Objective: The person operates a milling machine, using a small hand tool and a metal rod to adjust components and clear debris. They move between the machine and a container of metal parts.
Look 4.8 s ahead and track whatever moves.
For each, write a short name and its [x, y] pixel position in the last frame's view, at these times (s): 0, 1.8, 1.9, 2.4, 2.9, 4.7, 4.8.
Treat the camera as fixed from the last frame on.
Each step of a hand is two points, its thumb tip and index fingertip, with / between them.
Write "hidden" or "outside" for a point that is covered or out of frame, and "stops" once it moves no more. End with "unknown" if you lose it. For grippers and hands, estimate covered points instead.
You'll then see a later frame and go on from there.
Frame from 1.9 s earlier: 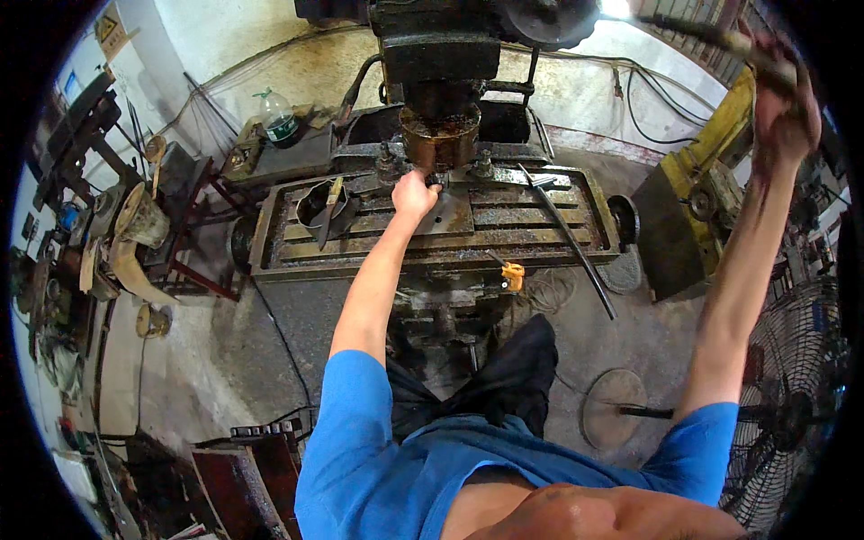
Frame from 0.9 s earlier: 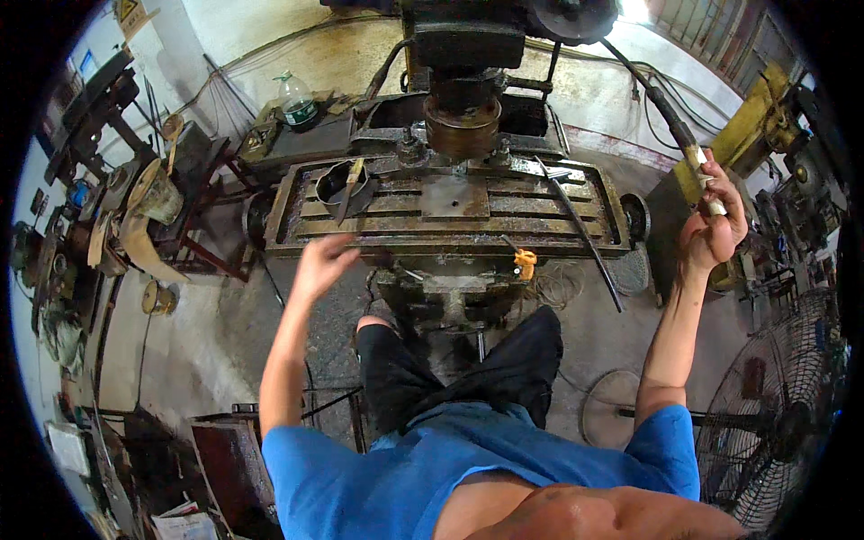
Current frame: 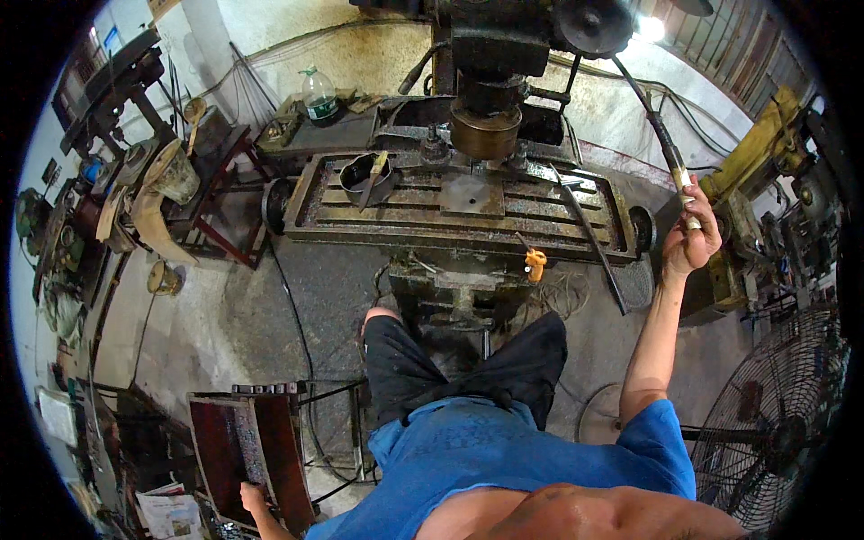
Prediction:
long feed lever with taped handle: [663, 136] hidden [722, 47] stops
orange air blow gun: [535, 262] [535, 262] [535, 262] [538, 262] [505, 223] [536, 259] [536, 259]
small metal part: hidden [331, 232] [337, 230] [341, 234] [361, 235] [476, 171] [469, 171]
left hand: [265, 485]/[249, 484] [334, 235]/[332, 223] [341, 233]/[338, 221] [342, 238]/[340, 228] [364, 236]/[363, 229] [473, 176]/[466, 166] [474, 176]/[466, 165]

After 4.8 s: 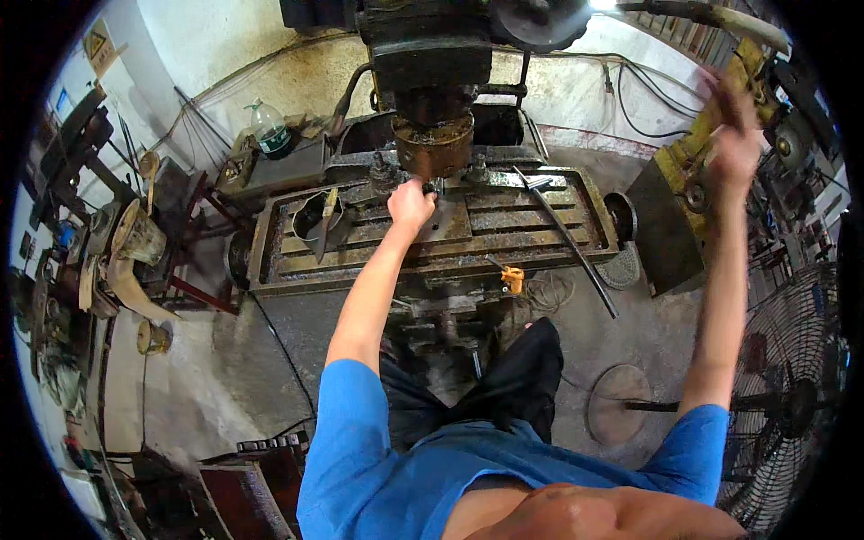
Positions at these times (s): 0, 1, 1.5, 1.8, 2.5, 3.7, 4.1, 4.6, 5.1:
long feed lever with taped handle: [695, 8] [668, 112] [677, 116] [671, 120] [660, 134] [679, 149] [699, 148] [705, 115] [742, 30]
small wooden-handled brush: [327, 217] [327, 217] [333, 213] [406, 192] [396, 202] [330, 212] stops
small metal part: [431, 190] hidden hidden hidden hidden [200, 434] hidden hidden hidden
left hand: [436, 195]/[427, 184] [379, 204]/[364, 184] [325, 231]/[323, 220] [388, 203]/[389, 198] [372, 217]/[373, 210] [213, 429]/[202, 430] [280, 503]/[278, 505] [279, 505]/[278, 506] [239, 494]/[241, 494]
right hand: [715, 122]/[718, 102] [726, 217]/[727, 203] [725, 208]/[727, 189] [720, 212]/[725, 196] [713, 220]/[707, 213] [706, 228]/[701, 212] [720, 212]/[719, 192] [753, 163]/[747, 146] [774, 241]/[778, 190]

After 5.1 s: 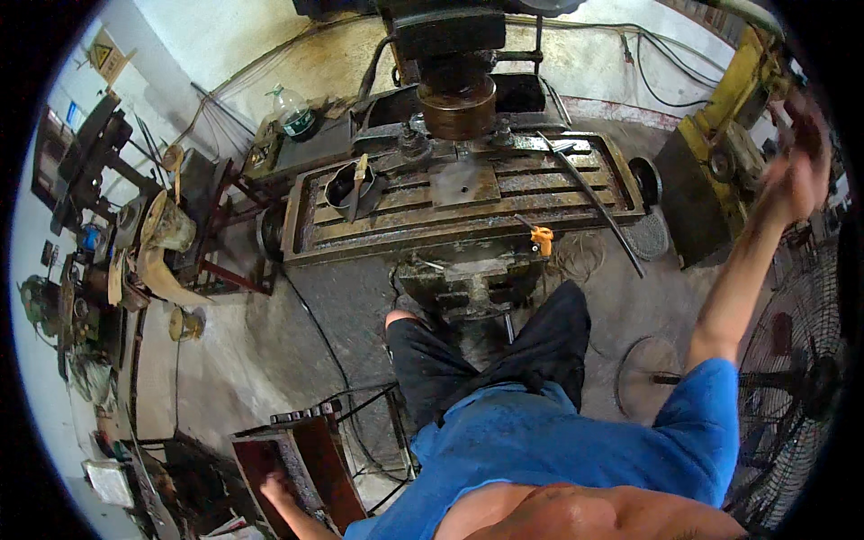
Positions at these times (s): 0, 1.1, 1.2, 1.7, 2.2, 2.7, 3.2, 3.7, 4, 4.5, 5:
long feed lever with taped handle: [736, 5] [736, 5] [736, 5] [736, 5] [736, 5] [736, 5] [736, 5] [736, 5] outside [681, 53] [670, 66]
orange air blow gun: [541, 238] [496, 182] [494, 175] [436, 318] [367, 343] [586, 196] [543, 240] stops
small metal part: hidden [254, 328] [253, 331] [304, 331] [315, 333] [436, 190] [455, 179] [462, 156] stops
left hand: [271, 472]/[273, 472] [238, 328]/[248, 326] [237, 330]/[247, 328] [290, 333]/[296, 326] [305, 329]/[312, 327] [441, 197]/[427, 192] [454, 185]/[449, 174] [463, 164]/[452, 159] [466, 159]/[450, 156] [464, 160]/[445, 163] [464, 161]/[445, 164]
right hand: [784, 185]/[784, 138] [512, 198]/[521, 192] [511, 195]/[519, 189] [474, 320]/[483, 303] [412, 351]/[392, 333] [572, 232]/[555, 215] [552, 253]/[553, 244] [625, 231]/[617, 203] unknown

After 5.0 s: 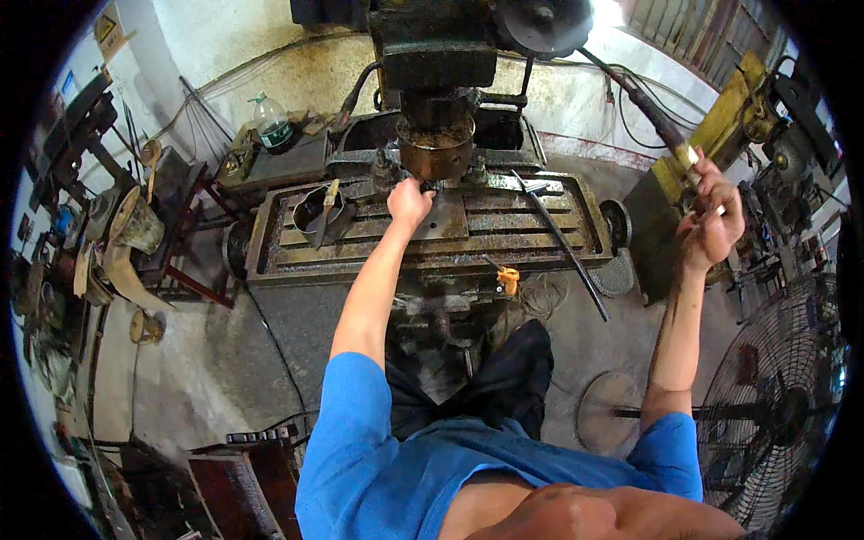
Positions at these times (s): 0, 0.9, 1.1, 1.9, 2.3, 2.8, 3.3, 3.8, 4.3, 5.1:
long feed lever with taped handle: [656, 117] [654, 131] [643, 125] [643, 134] [647, 124] [672, 100] [686, 59] [696, 22] stops
orange air blow gun: [508, 277] [508, 277] [508, 277] [508, 277] [508, 277] [508, 277] [508, 277] [509, 276] [546, 254] [380, 367]
small metal part: hidden hidden hidden hidden hidden hidden hidden [219, 472] [216, 339] [255, 353]
left hand: [434, 194]/[415, 196] [230, 367]/[228, 357] [195, 442]/[195, 441] [269, 478]/[267, 475] [270, 492]/[270, 490] [271, 508]/[272, 507] [268, 493]/[269, 493] [213, 468]/[212, 467] [212, 350]/[207, 338] [239, 350]/[250, 352]
right hand: [709, 205]/[712, 201] [694, 224]/[694, 220] [685, 224]/[687, 217] [683, 226]/[680, 220] [695, 216]/[693, 210] [741, 165]/[731, 158] unknown

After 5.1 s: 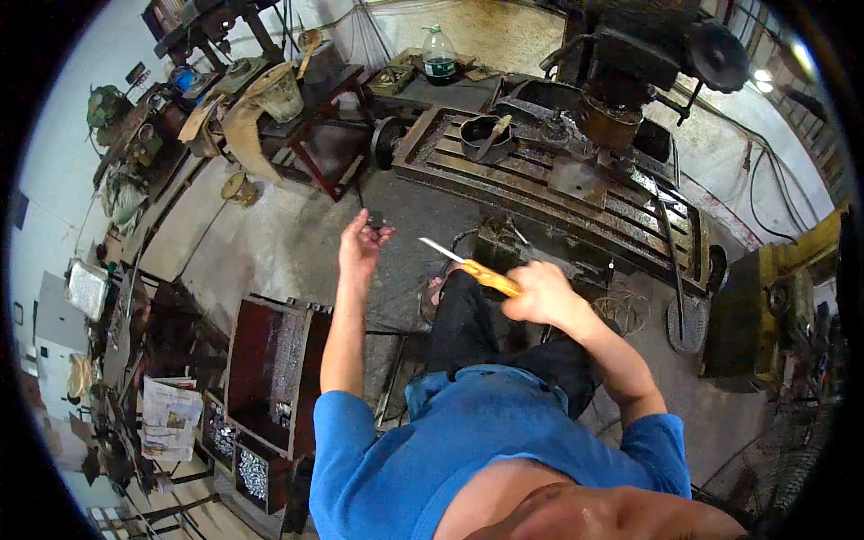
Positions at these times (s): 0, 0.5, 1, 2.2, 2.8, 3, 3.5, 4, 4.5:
long feed lever with taped handle: hidden hidden hidden hidden [790, 160] [782, 167] [786, 162] [776, 171] [777, 173]
orange air blow gun: [490, 278] [498, 284] [638, 202] [618, 263] stops
small metal part: [375, 221] [415, 232] [567, 170] [583, 159] [581, 158] [580, 158] [579, 160] [581, 159] hidden
left hand: [363, 213]/[371, 219] [412, 225]/[412, 228] [562, 178]/[561, 166] [583, 166]/[577, 155] [583, 166]/[573, 159] [580, 166]/[571, 159] [582, 166]/[574, 157] [585, 169]/[569, 160] [521, 141]/[513, 119]
right hand: [518, 304]/[522, 289] [530, 308]/[536, 295] [636, 235]/[634, 228] unknown

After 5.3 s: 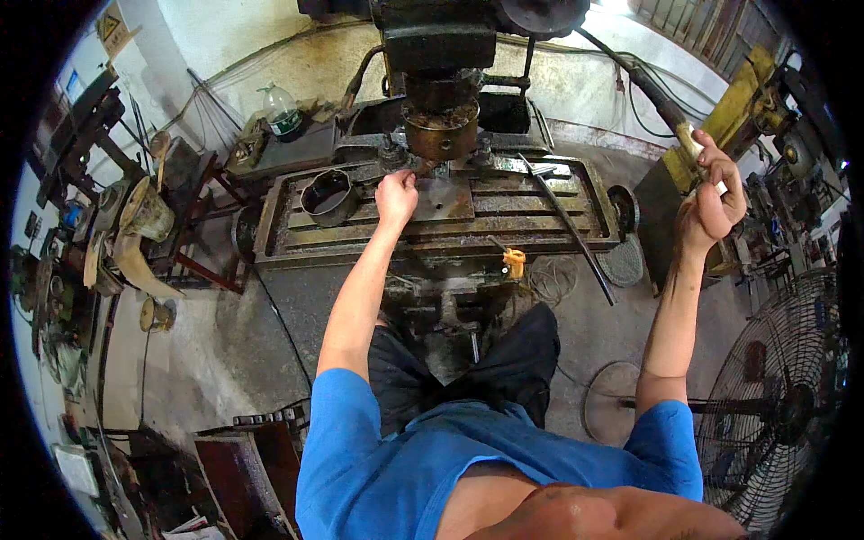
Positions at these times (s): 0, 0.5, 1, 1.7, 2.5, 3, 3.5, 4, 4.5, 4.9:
long feed lever with taped handle: [657, 99] [650, 110] [637, 113] [647, 113] [718, 97] [703, 43] outside outside outside hidden
orange air blow gun: [513, 259] [513, 259] [513, 259] [513, 259] [513, 259] [513, 259] [514, 256] [537, 233] [454, 195] [537, 207]
small wooden-handled brush: [423, 169] [427, 180] [420, 185] [436, 181] [433, 175] [381, 180] [331, 186] [322, 196] stops
left hand: [410, 175]/[410, 172] [406, 188]/[405, 184] [401, 197]/[402, 193] [412, 196]/[412, 191] [416, 188]/[414, 182] [361, 198]/[358, 190] [336, 208]/[322, 199] [208, 370]/[204, 369] [242, 491]/[236, 494] [263, 490]/[256, 489]
right hand: [705, 185]/[708, 179] [692, 197]/[693, 194] [674, 209]/[677, 205] [687, 199]/[692, 198] [765, 91]/[745, 106] [770, 94]/[769, 91] [519, 275]/[515, 269] [532, 264]/[528, 234] [473, 220]/[484, 212] [551, 236]/[559, 228]

